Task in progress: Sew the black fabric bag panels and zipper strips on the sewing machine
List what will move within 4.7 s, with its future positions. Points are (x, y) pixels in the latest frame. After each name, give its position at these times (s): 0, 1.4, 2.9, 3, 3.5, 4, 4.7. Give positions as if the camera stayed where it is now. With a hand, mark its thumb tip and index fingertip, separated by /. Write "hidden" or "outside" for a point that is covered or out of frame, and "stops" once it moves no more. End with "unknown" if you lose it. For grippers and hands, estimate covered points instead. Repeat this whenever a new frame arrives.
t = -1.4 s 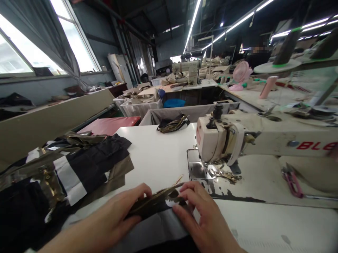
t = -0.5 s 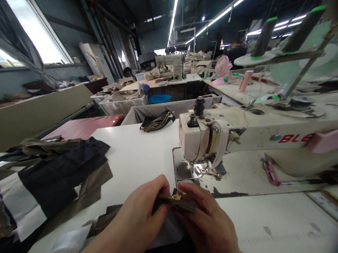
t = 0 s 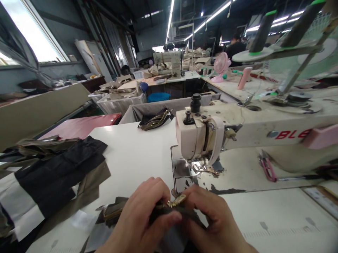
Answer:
black and olive zippered bag panel with gray stripe: (172, 238) (162, 232) (169, 236) (160, 218) (163, 194) (154, 189) (150, 183)
left hand: (179, 204)/(166, 210) (167, 199)/(168, 200) (179, 198)/(177, 204) (184, 184)/(182, 187) unknown
right hand: (179, 216)/(190, 226) (176, 204)/(179, 209) (186, 201)/(183, 205) (194, 197)/(190, 181) (197, 179)/(191, 177) (196, 178)/(193, 177) (197, 198)/(199, 183)

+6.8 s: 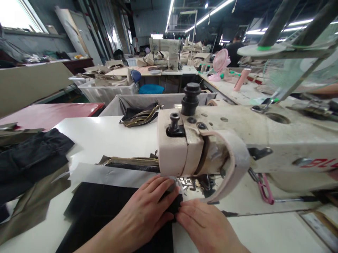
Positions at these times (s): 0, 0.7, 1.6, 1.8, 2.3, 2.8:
black and olive zippered bag panel with gray stripe: (119, 200) (114, 190) (117, 219) (117, 212) (123, 236) (143, 232)
left hand: (171, 212)/(182, 194) (170, 203)/(166, 183) (153, 214)/(166, 208) (161, 221)/(180, 207) (169, 194)/(179, 196) (173, 187)/(172, 193)
right hand: (183, 219)/(175, 220) (189, 201)/(179, 193) (169, 208)/(165, 199) (172, 208)/(167, 204) (173, 206)/(168, 206) (177, 205)/(170, 198)

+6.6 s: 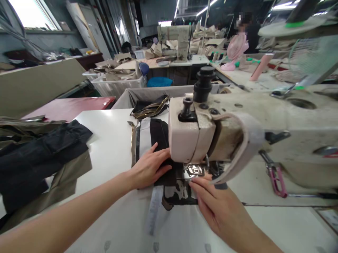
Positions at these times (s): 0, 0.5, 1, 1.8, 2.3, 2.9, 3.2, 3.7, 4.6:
black and olive zippered bag panel with gray stripe: (156, 144) (143, 183) (141, 185) (139, 185) (140, 186) (135, 184) (136, 188) (138, 186) (138, 187)
right hand: (202, 198)/(189, 186) (196, 217)/(201, 231) (176, 212)/(168, 201) (182, 240)/(173, 223) (189, 202)/(186, 202) (185, 209)/(181, 184) (190, 207)/(181, 184) (188, 195)/(182, 185) (187, 218)/(188, 189)

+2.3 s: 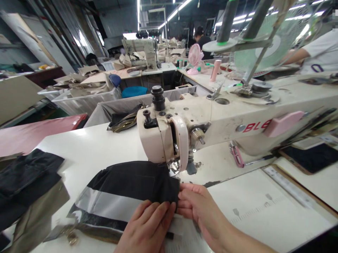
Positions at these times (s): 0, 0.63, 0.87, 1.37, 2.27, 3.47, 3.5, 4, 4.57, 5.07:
left hand: (165, 237)/(175, 207) (166, 178)/(163, 183) (165, 175)/(165, 181) (164, 167)/(168, 170) (172, 208)/(175, 205) (168, 215)/(179, 205) (167, 214)/(178, 206) (158, 203)/(140, 181) (171, 223)/(178, 198) (171, 212)/(176, 188)
right hand: (174, 195)/(172, 196) (174, 204)/(168, 183) (178, 200)/(168, 183) (175, 190)/(169, 184) (175, 210)/(174, 185) (186, 201)/(176, 200) (185, 202)/(175, 200) (180, 208)/(175, 208) (180, 209)/(176, 209) (182, 199)/(177, 203)

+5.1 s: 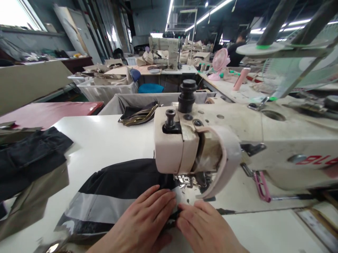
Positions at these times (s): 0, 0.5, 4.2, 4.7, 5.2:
black and olive zippered bag panel with gray stripe: (120, 195) (124, 186) hidden hidden (73, 218)
left hand: (170, 234)/(180, 206) (169, 202)/(177, 196) unknown
right hand: (188, 226)/(179, 224) (182, 198)/(174, 199) unknown

